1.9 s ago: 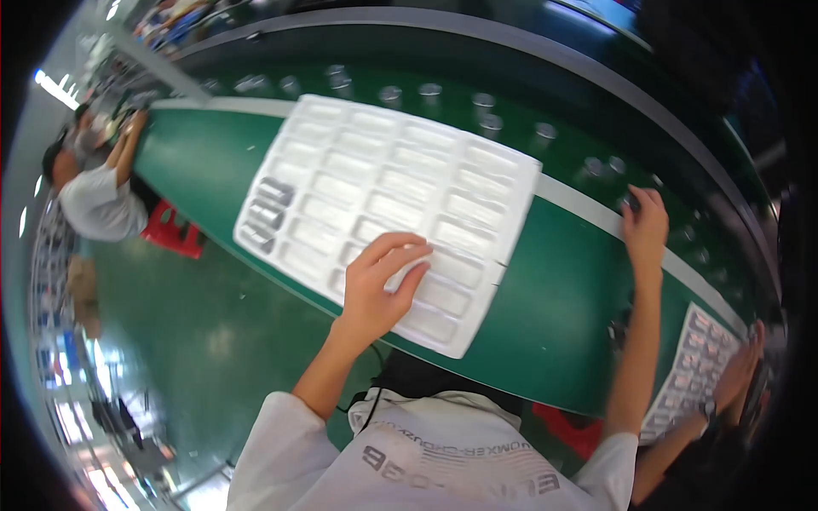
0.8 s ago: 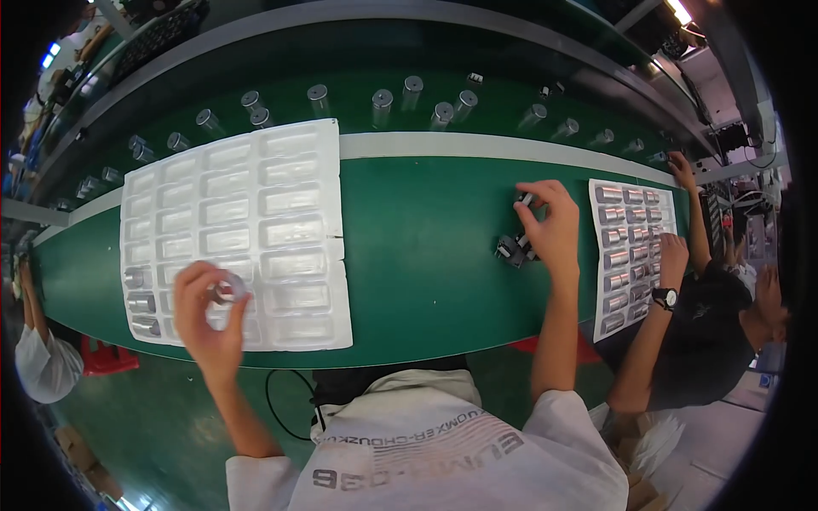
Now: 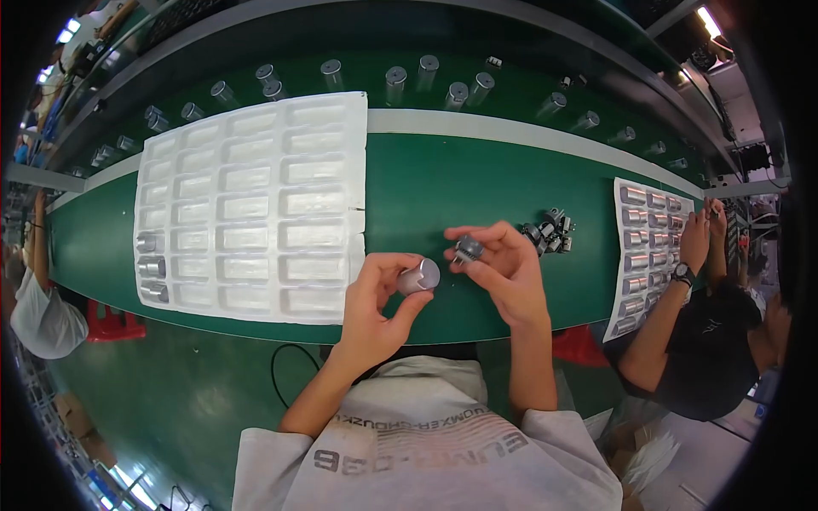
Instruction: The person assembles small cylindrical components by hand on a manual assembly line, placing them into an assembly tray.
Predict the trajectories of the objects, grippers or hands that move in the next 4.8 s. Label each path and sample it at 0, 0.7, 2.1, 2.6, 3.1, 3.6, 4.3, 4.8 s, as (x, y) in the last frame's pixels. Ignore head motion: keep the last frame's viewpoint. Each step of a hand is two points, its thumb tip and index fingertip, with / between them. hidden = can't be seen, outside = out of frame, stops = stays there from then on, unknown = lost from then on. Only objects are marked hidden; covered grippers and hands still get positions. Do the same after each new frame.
silver cylindrical shell: (419, 276) (405, 280) (509, 143) (493, 111) (605, 126) stops
dark gray cap insert: (468, 249) (419, 272) (521, 135) (498, 103) hidden hidden hidden hidden
dark gray cap insert: hidden hidden hidden hidden hidden hidden (522, 62) (458, 208)
left hand: (424, 294)/(411, 262) (409, 295)/(398, 277) (360, 288)/(356, 257) (322, 289)/(320, 276) (142, 296)/(130, 280) (148, 296)/(137, 285) (160, 283)/(146, 274) (164, 278)/(158, 274)
right hand: (466, 267)/(480, 243) (429, 291)/(439, 280) (526, 141)/(530, 132) (495, 102)/(496, 93) (479, 78)/(478, 63) (484, 71)/(485, 57) (518, 72)/(513, 58) (457, 234)/(456, 222)

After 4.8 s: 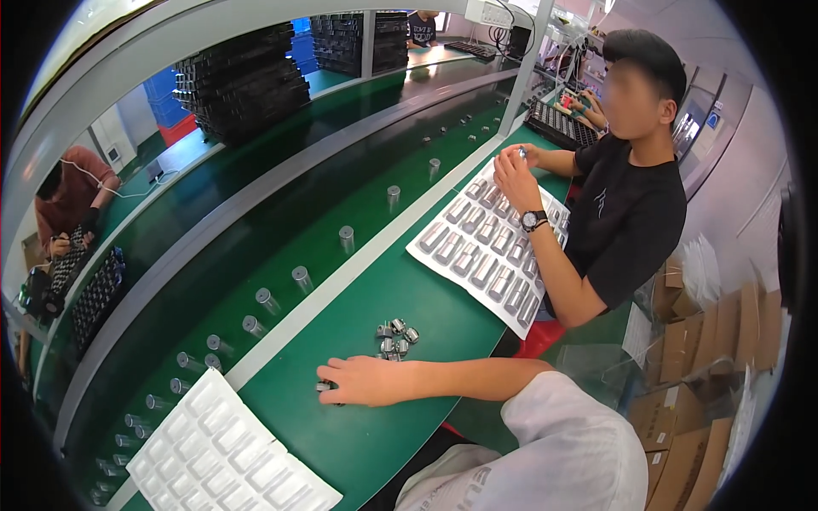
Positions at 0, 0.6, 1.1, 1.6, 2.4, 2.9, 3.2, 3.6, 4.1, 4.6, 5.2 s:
silver cylindrical shell: hidden hidden (307, 474) (327, 478) (314, 478) (318, 475) (313, 473) (266, 308) (227, 343) stops
silver cylindrical shell: hidden (220, 363) (220, 363) (220, 363) (220, 363) (220, 363) (220, 363) (220, 363) (220, 363) (223, 355) (222, 294)
dark gray cap insert: (327, 387) (344, 408) (339, 416) (349, 426) (350, 453) (355, 453) (344, 456) (288, 277) hidden hidden hidden
left hand: outside outside (326, 472)/(315, 461) (359, 471)/(339, 466) (354, 470)/(333, 467) (357, 468)/(340, 465) (352, 469)/(335, 465) (324, 495)/(299, 482) (324, 502)/(293, 490) stops
right hand: (343, 401)/(334, 396) (354, 420)/(343, 405) (349, 432)/(332, 409) (354, 434)/(339, 422) (365, 464)/(355, 449) (364, 465)/(348, 447) (356, 465)/(338, 452) (291, 289)/(279, 274) (244, 355)/(226, 342) (240, 354)/(234, 349) (234, 303)/(230, 287)

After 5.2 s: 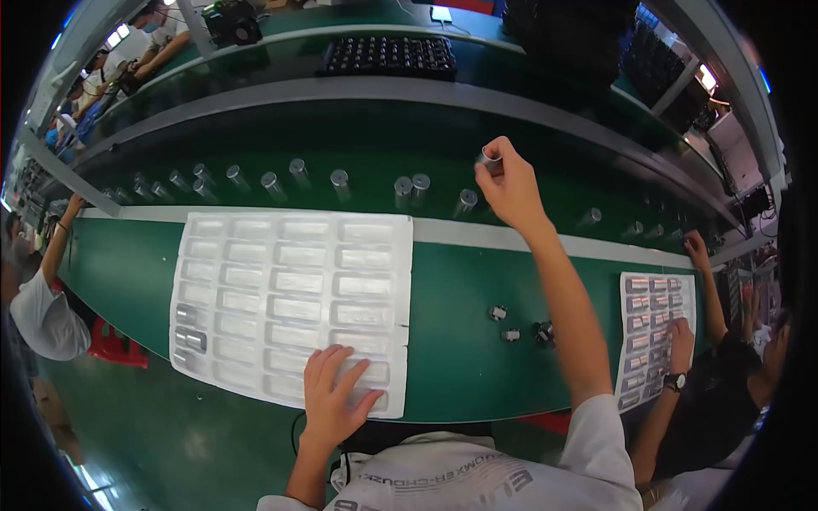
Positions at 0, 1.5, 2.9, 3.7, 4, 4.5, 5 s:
silver cylindrical shell: (190, 314) (188, 334) (403, 358) (447, 383) (447, 388) (445, 388) (442, 378)
silver cylindrical shell: (491, 161) (402, 158) stops
dark gray cap insert: (511, 336) (511, 336) (498, 345) (467, 377) (469, 386) (465, 385) (459, 370)
left hand: (377, 393)/(365, 365) (190, 334)/(178, 316) (408, 362)/(386, 324) (462, 393)/(455, 367) (457, 399)/(453, 372) (451, 390)/(454, 370) (443, 375)/(420, 371)
right hand: (478, 173)/(489, 160) (556, 336)/(561, 316) (496, 353)/(509, 345) (465, 394)/(471, 361) (469, 398)/(475, 383) (467, 393)/(471, 388) (456, 388)/(465, 365)

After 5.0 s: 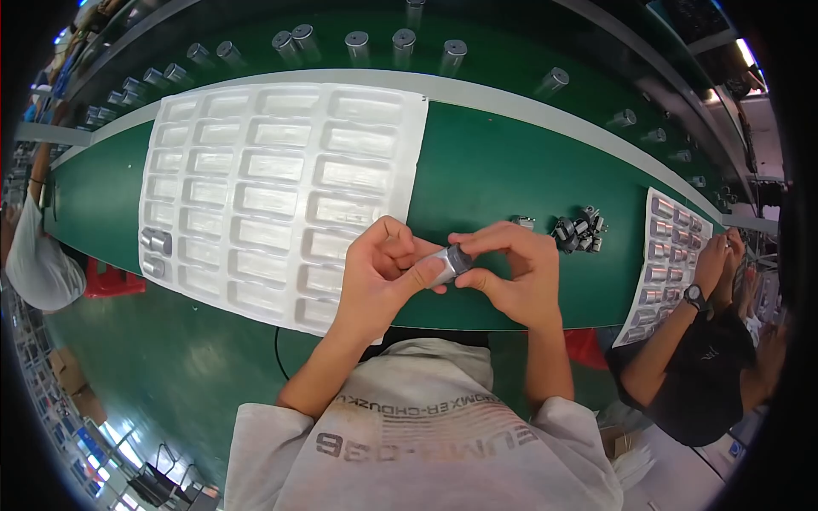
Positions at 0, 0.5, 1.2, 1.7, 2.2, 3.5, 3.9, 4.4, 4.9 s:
silver cylindrical shell: (437, 267) (448, 273) (512, 71) (590, 101) stops
silver cylindrical shell: (159, 241) (159, 241) (159, 241) (152, 245) hidden (442, 267) (436, 275) (439, 275) (396, 260)
dark gray cap insert: (459, 258) (473, 270) (520, 62) hidden hidden hidden hidden hidden hidden
dark gray cap insert: (521, 222) (521, 222) (521, 222) (516, 228) (510, 232) (501, 255) (464, 274) (466, 276) (448, 267)
left hand: (439, 262)/(410, 253) (456, 270)/(424, 268) (151, 252)/(151, 241) (143, 228)/(132, 223) unknown
right hand: (454, 281)/(468, 251) (464, 289)/(475, 268) (516, 73)/(510, 41) (519, 243)/(512, 214) (473, 238)/(480, 210) (506, 269)/(511, 246) (466, 288)/(474, 265) (472, 284)/(478, 278) (435, 283)/(442, 280)

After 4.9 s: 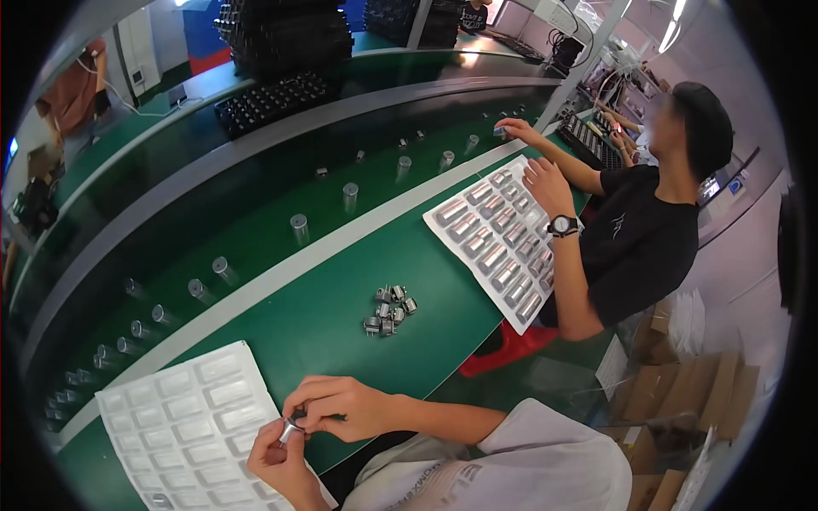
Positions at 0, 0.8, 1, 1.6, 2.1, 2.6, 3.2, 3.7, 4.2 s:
white plastic compartment tray: (198, 434) (198, 434) (198, 434) (198, 434) (211, 455) (193, 444) stops
silver cylindrical shell: (289, 429) (302, 422) (308, 290) (286, 235) stops
silver cylindrical shell: (160, 501) (160, 501) (160, 501) (160, 501) outside (205, 458) (279, 424) (281, 432) (286, 437)
dark gray cap insert: (299, 416) (317, 416) (316, 278) hidden hidden hidden hidden hidden hidden
dark gray cap insert: hidden hidden hidden hidden hidden (366, 326) (311, 406) (314, 414) (299, 425)
left hand: (293, 430)/(282, 423) (294, 427)/(293, 413) (283, 447)/(276, 432) outside/(173, 509) outside/(142, 509) (214, 464)/(192, 452) (297, 427)/(284, 421) (311, 436)/(295, 429) (292, 439)/(278, 431)
right hand: (309, 429)/(310, 425) (325, 428)/(315, 414) (328, 300)/(318, 276) (332, 203)/(318, 183) (379, 336)/(349, 300) (371, 332)/(354, 315) (322, 420)/(300, 393) (325, 427)/(310, 406) (305, 435)/(297, 421)

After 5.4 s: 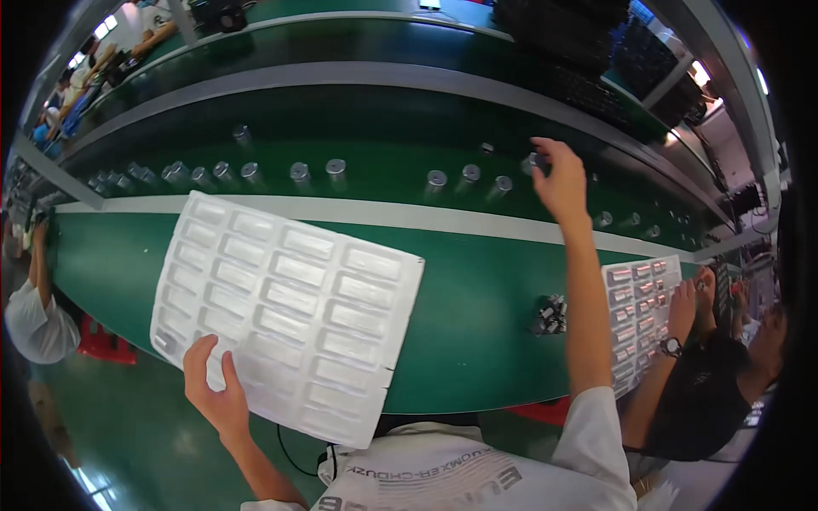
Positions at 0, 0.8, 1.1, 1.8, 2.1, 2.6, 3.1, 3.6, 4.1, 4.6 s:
silver cylindrical shell: (532, 164) (551, 203) stops
silver cylindrical shell: (165, 340) (157, 331) (150, 323) (360, 352) (415, 355) (391, 359) (415, 361) (412, 363) (417, 349) (424, 362)
dark gray cap insert: hidden hidden (559, 298) (548, 307) (492, 336) (453, 347) (425, 358) (432, 360) (430, 346) (428, 361)
left hand: (219, 356)/(212, 339) (155, 331)/(148, 318) (153, 327)/(135, 309) (363, 372)/(351, 333) (412, 367)/(412, 343) (405, 365)/(389, 327) (412, 362)/(421, 331) (418, 360)/(415, 346) (416, 345)/(414, 327) (437, 371)/(435, 330)
right hand: (536, 171)/(535, 142) (580, 296)/(575, 272) (558, 303)/(561, 281) (557, 308)/(549, 286) (491, 347)/(492, 324) (460, 357)/(464, 333) (432, 376)/(436, 357) (432, 371)/(432, 355) (430, 356)/(437, 348) (425, 386)/(447, 375)

